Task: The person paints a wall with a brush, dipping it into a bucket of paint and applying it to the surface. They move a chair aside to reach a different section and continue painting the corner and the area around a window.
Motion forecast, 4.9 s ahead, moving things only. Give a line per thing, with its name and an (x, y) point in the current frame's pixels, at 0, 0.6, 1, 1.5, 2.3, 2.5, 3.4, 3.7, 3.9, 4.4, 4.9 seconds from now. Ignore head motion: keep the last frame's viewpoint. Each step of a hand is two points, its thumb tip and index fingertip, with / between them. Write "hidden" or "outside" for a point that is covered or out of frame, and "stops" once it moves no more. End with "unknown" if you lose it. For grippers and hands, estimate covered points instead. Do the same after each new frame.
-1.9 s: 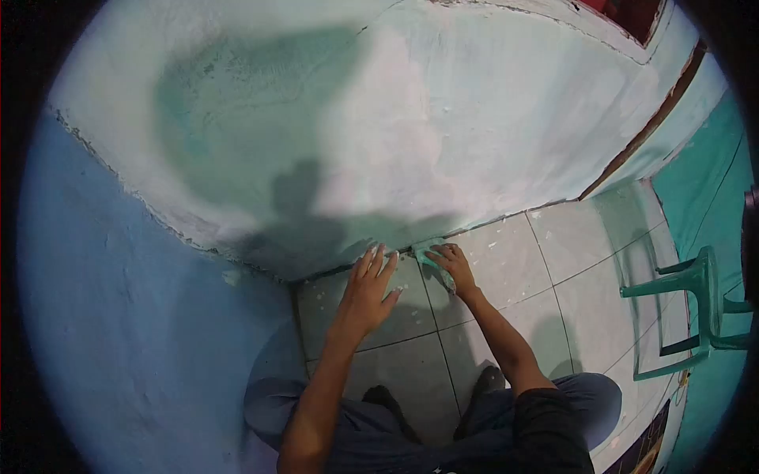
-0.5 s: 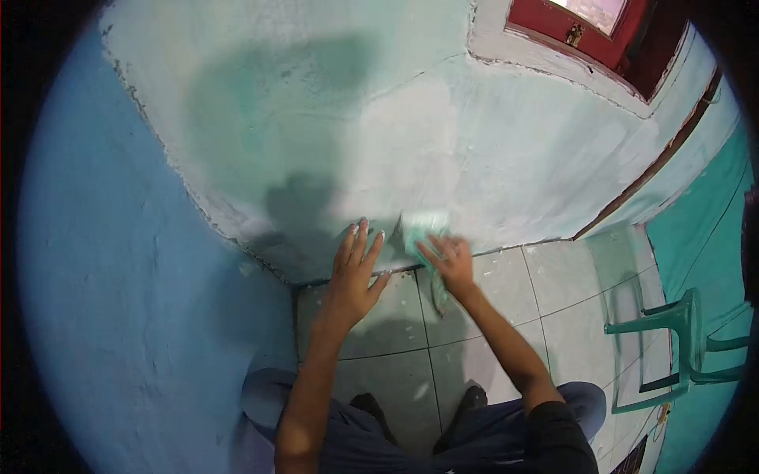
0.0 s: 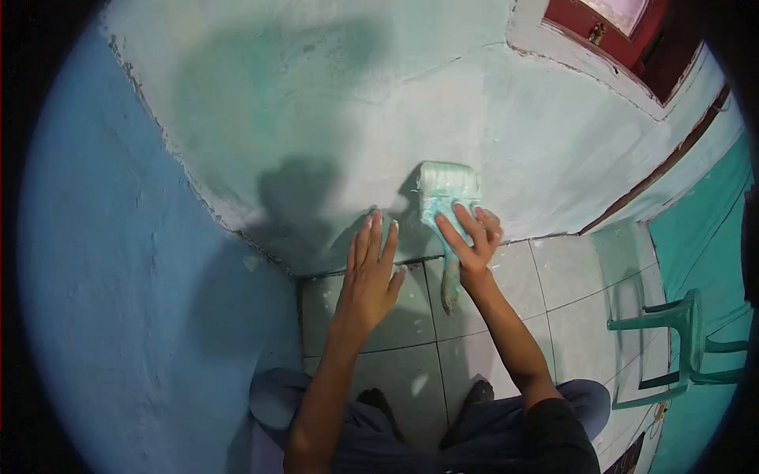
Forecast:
wide green paintbrush: (448, 216) (439, 225) (420, 279) (400, 276) (415, 249) (411, 284) (416, 270) (423, 254) (431, 260) (418, 259) (448, 251)
left hand: (400, 265)/(393, 222) (387, 261)/(381, 217) (379, 272)/(379, 234) (373, 278)/(367, 238) (381, 283)/(375, 250) (382, 287)/(374, 259) (398, 291)/(392, 265) (393, 288)/(386, 262) unknown
right hand: (446, 229)/(437, 213) (440, 227)/(426, 207) (424, 273)/(407, 261) (410, 277)/(394, 267) (422, 255)/(404, 239) (421, 283)/(405, 271) (425, 273)/(408, 262) (433, 258)/(420, 245) (434, 264)/(422, 252) (427, 261)/(413, 248) (458, 258)/(443, 242)

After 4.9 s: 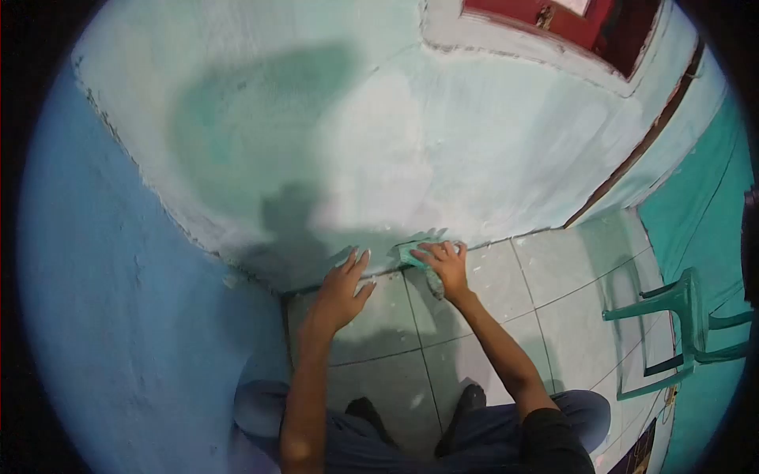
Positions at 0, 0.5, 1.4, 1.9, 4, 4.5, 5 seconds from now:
wide green paintbrush: (419, 257) (449, 222) (469, 190) (465, 187) (465, 231) (487, 190) (533, 135)
left hand: (372, 284)/(365, 249) (398, 258)/(390, 219) (396, 268)/(386, 231) (408, 253)/(399, 210) (411, 212)/(416, 175) (431, 219)/(438, 186) (424, 238)/(434, 208)
right hand: (430, 263)/(413, 249) (459, 228)/(440, 210) (476, 198)/(457, 174) (478, 190)/(454, 161) (478, 232)/(454, 212) (500, 190)/(483, 166) (534, 148)/(530, 111)

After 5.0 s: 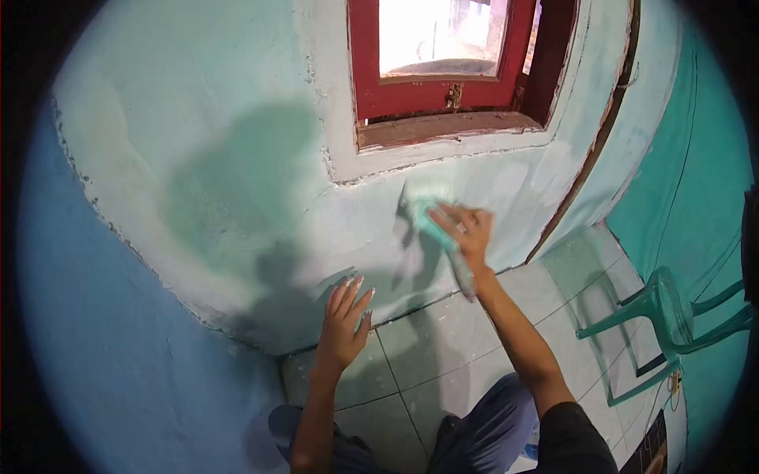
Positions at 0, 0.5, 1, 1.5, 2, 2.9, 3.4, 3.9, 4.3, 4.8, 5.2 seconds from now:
wide green paintbrush: (436, 225) (420, 317) (486, 369) (548, 410) (562, 439) (557, 441) (527, 407) (464, 368) (465, 367) (471, 360) (464, 359)
white paint bucket: (530, 451) (530, 451) (530, 451) (530, 451) (530, 451) (555, 439) (529, 401) (470, 361) stops
left hand: (367, 313)/(371, 291) (364, 350)/(366, 327) (441, 364)/(449, 346) (531, 392)/(540, 376) (561, 425)/(571, 410) (550, 423)/(563, 408) (504, 392)/(512, 374) (442, 360)/(441, 340) (440, 357)/(439, 336) (445, 370)/(440, 344) (444, 381)/(434, 354)
right hand: (440, 234)/(430, 208) (432, 313)/(412, 304) (495, 375)/(483, 360) (548, 421)/(550, 402) (557, 449)/(569, 435) (550, 453)/(562, 439) (528, 415)/(532, 402) (468, 372)/(468, 361) (474, 378)/(465, 364) (482, 369)/(474, 360) (476, 369)/(466, 359)

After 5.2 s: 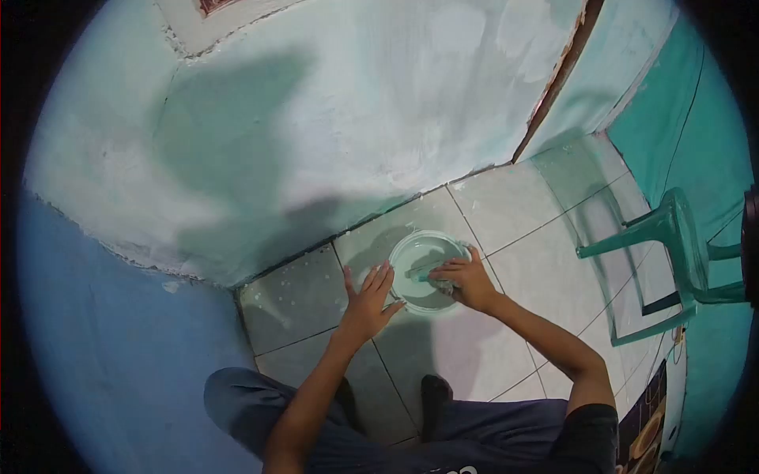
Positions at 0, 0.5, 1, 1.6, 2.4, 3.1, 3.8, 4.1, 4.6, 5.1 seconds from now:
wide green paintbrush: (429, 275) (435, 288) (431, 281) (444, 299) (445, 308) (456, 294) (453, 298) (456, 305) (450, 298) (453, 297)
left hand: (402, 304)/(388, 268) (402, 300)/(390, 262) (402, 300)/(388, 263) (402, 300)/(389, 262) (411, 312)/(392, 269) (420, 298)/(402, 256) (417, 299)/(397, 258) stops
right hand: (446, 288)/(431, 275) (452, 311)/(438, 299) (450, 292)/(435, 279) (456, 327)/(438, 313) (455, 321)/(437, 306) (465, 308)/(443, 287) (460, 309)/(439, 289) (458, 309)/(435, 288) (458, 311)/(440, 292) (462, 307)/(441, 286)

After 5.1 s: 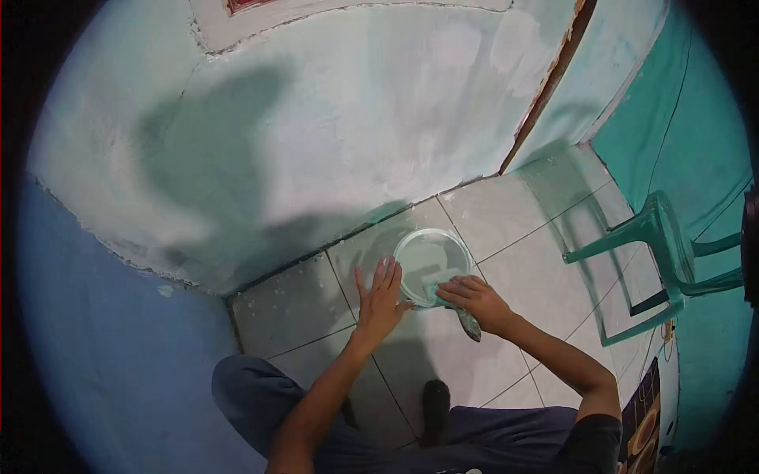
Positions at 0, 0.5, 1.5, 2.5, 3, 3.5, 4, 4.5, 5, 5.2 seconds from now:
wide green paintbrush: (449, 299) (449, 297) (453, 301) (295, 284) (162, 264) (136, 253) (141, 251) (139, 256) (137, 260) (136, 242)
left hand: (411, 303)/(396, 263) (409, 302)/(396, 266) (414, 302)/(397, 265) (166, 287)/(137, 260) (120, 288)/(109, 270) (123, 306)/(108, 290) (138, 334)/(119, 317) (142, 335)/(126, 314) unknown
right hand: (458, 308)/(437, 288) (455, 309)/(437, 291) (459, 314)/(440, 294) (307, 288)/(270, 286) (175, 277)/(147, 274) (145, 264)/(130, 266) (153, 261)/(134, 264) (154, 270)/(135, 274) (153, 273)/(134, 281) (151, 251)/(129, 254)

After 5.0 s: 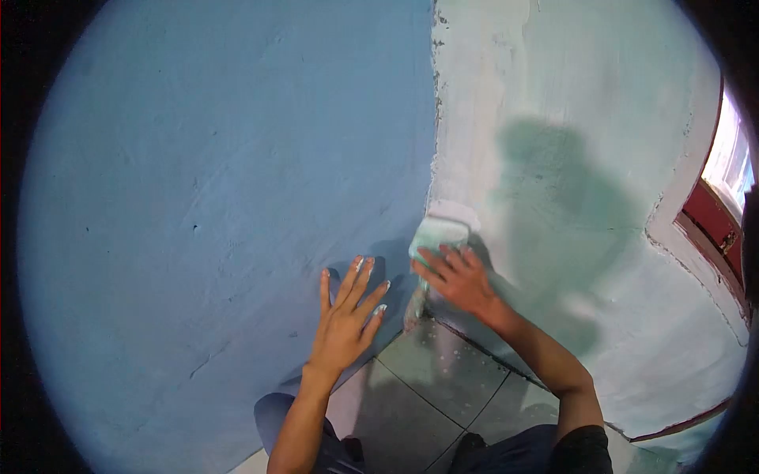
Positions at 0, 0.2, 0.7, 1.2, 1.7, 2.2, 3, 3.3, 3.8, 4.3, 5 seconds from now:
wide green paintbrush: (433, 254) (442, 239) (443, 235) (437, 257) (435, 265) (431, 297) (438, 246) (435, 291) (442, 273) (444, 292) (435, 304)
right hand: (433, 276)/(415, 261) (444, 257)/(429, 239) (444, 247)/(429, 234) (438, 264)/(423, 252) (442, 268)/(424, 257) (443, 294)/(427, 283) (446, 258)/(429, 237) (442, 299)/(428, 284) (451, 276)/(436, 260) (451, 293)/(436, 279) (441, 309)/(430, 299)

